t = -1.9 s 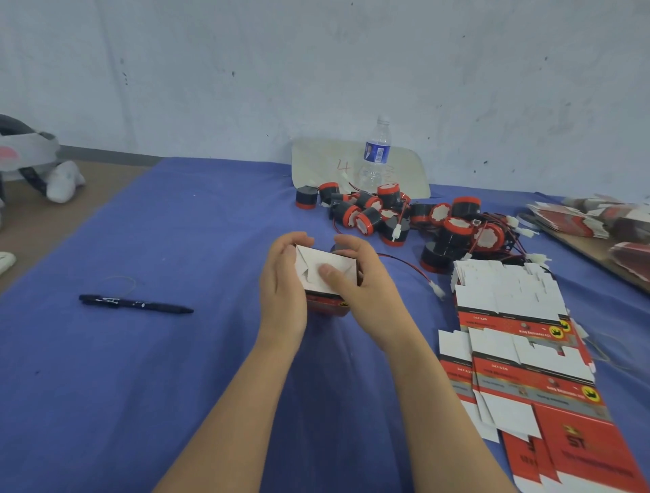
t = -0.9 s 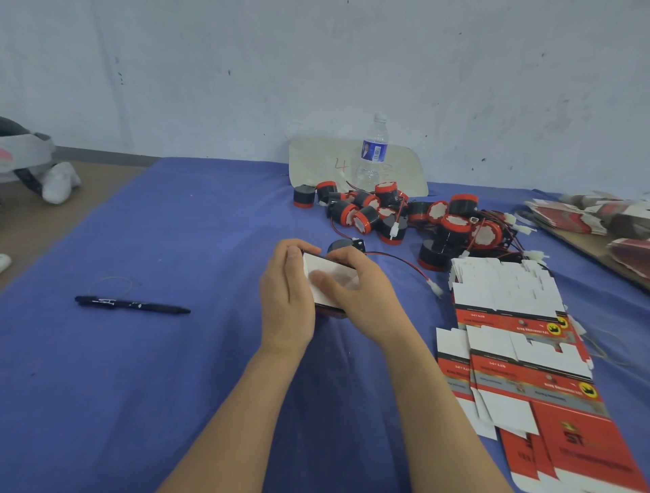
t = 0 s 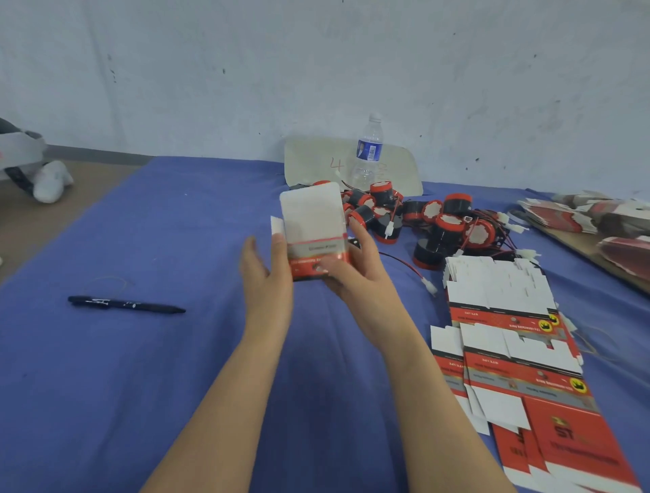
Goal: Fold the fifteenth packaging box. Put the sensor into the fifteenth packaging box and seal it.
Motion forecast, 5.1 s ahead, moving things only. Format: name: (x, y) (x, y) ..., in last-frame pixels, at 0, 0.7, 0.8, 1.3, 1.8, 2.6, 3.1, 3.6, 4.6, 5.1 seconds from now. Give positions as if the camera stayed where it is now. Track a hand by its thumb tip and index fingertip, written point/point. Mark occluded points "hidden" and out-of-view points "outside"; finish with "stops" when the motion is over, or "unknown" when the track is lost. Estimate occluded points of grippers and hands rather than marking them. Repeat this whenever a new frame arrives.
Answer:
red and white packaging box: (316, 247) (310, 285) (309, 282) (310, 285) (294, 293) (313, 302) (309, 296) (319, 296) (322, 299) (316, 293)
round red and black wired sensor: (345, 252) (345, 252) (345, 252) (345, 252) (332, 252) (295, 276) (294, 282) (300, 282) (301, 286) (296, 285)
left hand: (279, 236)/(272, 227) (280, 274)/(293, 265) (267, 246)/(296, 258) (266, 275)/(278, 264) (256, 262)/(248, 250) (263, 268)/(263, 258) (299, 275)/(277, 272) (306, 277)/(292, 271) (306, 278)/(290, 273) (304, 286)/(297, 280)
right hand: (321, 261)/(338, 221) (330, 283)/(322, 273) (334, 257)/(328, 292) (339, 268)/(326, 274) (345, 261)/(349, 219) (307, 270)/(301, 270) (318, 265)/(322, 275) (352, 272)/(342, 283) (350, 262)/(338, 250) (306, 287)/(287, 283)

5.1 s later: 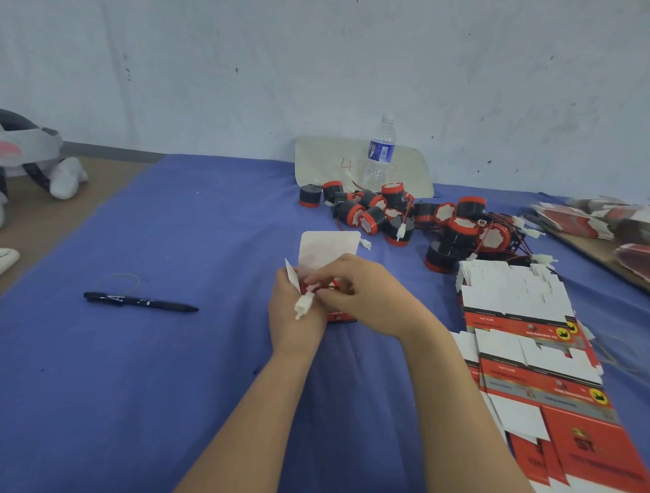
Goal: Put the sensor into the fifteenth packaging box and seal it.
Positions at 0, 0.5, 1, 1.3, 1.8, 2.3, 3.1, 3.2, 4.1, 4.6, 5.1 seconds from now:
red and white packaging box: (329, 295) (335, 300) (335, 300) (335, 301) (335, 300) (334, 299) (333, 298) (332, 298) (340, 302) stops
right hand: (320, 289)/(301, 284) (362, 258)/(362, 237) (374, 245)/(363, 268) (375, 240)/(371, 251) (341, 275)/(333, 265) (353, 268)/(349, 275) (339, 266)/(340, 277) (344, 265)/(344, 279) (360, 267)/(364, 254) (354, 277)/(344, 281) (355, 286)/(348, 285)

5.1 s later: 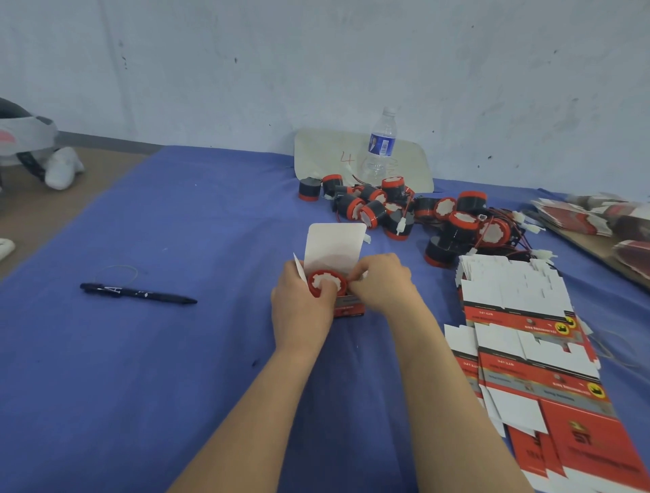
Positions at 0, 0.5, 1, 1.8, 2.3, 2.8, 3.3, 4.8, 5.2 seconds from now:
round red and black wired sensor: (327, 283) (327, 282) (345, 285) (334, 293) (333, 293) hidden hidden (333, 302) (335, 302)
left hand: (328, 275)/(313, 271) (324, 273)/(310, 269) (337, 263)/(320, 277) (311, 269)/(322, 270) (308, 267)/(319, 257) (312, 282)/(323, 256) (315, 281)/(320, 256) (325, 281)/(316, 270) (327, 281)/(319, 268)
right hand: (355, 279)/(348, 278) (388, 259)/(373, 250) (349, 270)/(345, 285) (353, 258)/(335, 274) (344, 285)/(338, 272) (340, 278)/(340, 270) (338, 275)/(344, 267) (382, 265)/(371, 261) (354, 285)/(348, 289)

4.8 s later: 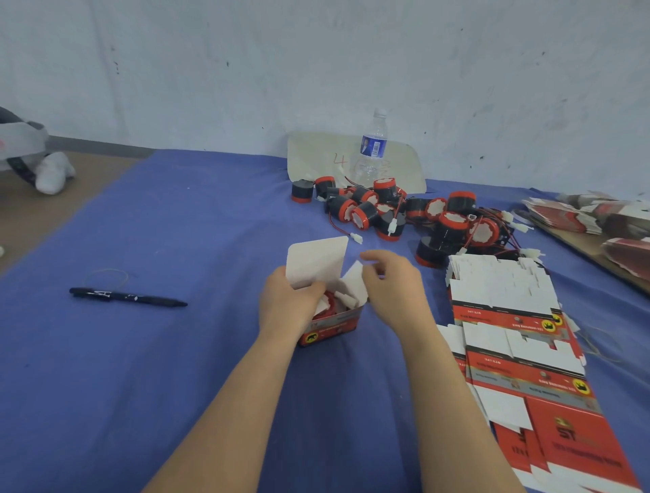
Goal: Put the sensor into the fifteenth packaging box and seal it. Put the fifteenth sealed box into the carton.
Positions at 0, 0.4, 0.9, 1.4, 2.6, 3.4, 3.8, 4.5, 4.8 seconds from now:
red and white packaging box: (330, 308) (329, 309) (330, 308) (330, 307) (328, 290) (330, 295) (323, 291) outside hidden
left hand: (316, 283)/(307, 271) (317, 282)/(309, 270) (324, 274)/(317, 264) (313, 275)/(315, 259) (334, 299)/(328, 262) (308, 287)/(332, 265) (307, 282)/(290, 262) outside unknown
right hand: (371, 265)/(360, 262) (344, 286)/(338, 290) (345, 285)/(375, 232) (339, 293)/(317, 295) (334, 294)/(334, 263) (346, 269)/(331, 268) (336, 286)/(330, 276) unknown

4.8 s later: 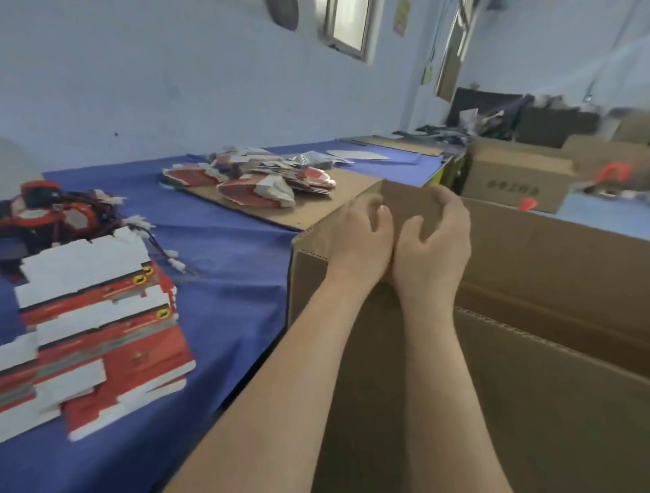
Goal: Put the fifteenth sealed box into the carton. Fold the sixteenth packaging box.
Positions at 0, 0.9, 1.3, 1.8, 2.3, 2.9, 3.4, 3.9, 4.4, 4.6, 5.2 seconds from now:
red and white packaging box: (110, 344) (76, 285) outside outside outside outside outside outside outside outside outside
left hand: (381, 205)/(379, 195) (3, 287)/outside outside outside outside outside outside outside outside outside outside
right hand: (420, 219)/(432, 185) (115, 280)/(136, 245) outside outside outside outside outside outside outside outside outside

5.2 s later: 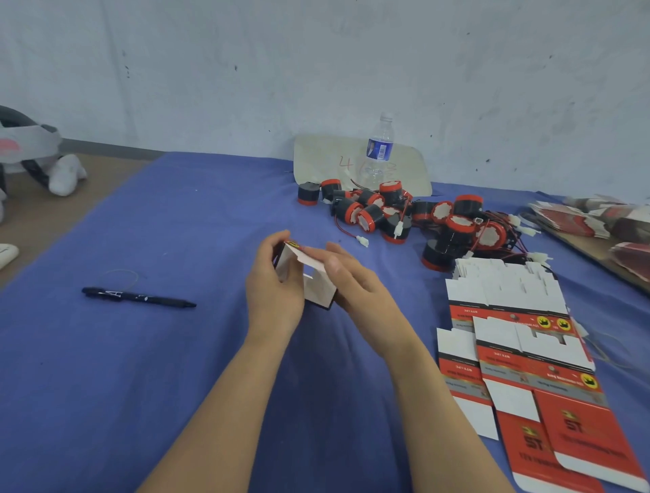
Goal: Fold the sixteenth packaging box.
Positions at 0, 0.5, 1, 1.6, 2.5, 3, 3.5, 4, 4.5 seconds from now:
red and white packaging box: (308, 273) (335, 267) (335, 270) (321, 275) (338, 276) (339, 281) (326, 288) stops
left hand: (294, 255)/(290, 231) (305, 257)/(323, 231) (308, 256)/(325, 232) (297, 243)/(305, 230) (313, 260)/(323, 257) (318, 279)/(322, 263) (293, 256)/(316, 254) (296, 250)/(312, 258) (317, 248)/(320, 244)
right hand: (320, 262)/(300, 248) (328, 265)/(340, 243) (332, 263)/(337, 245) (338, 258)/(324, 249) (350, 271)/(343, 261) (356, 284)/(353, 256) (345, 247)/(325, 249) (314, 286)/(319, 256) (330, 263)/(322, 260)

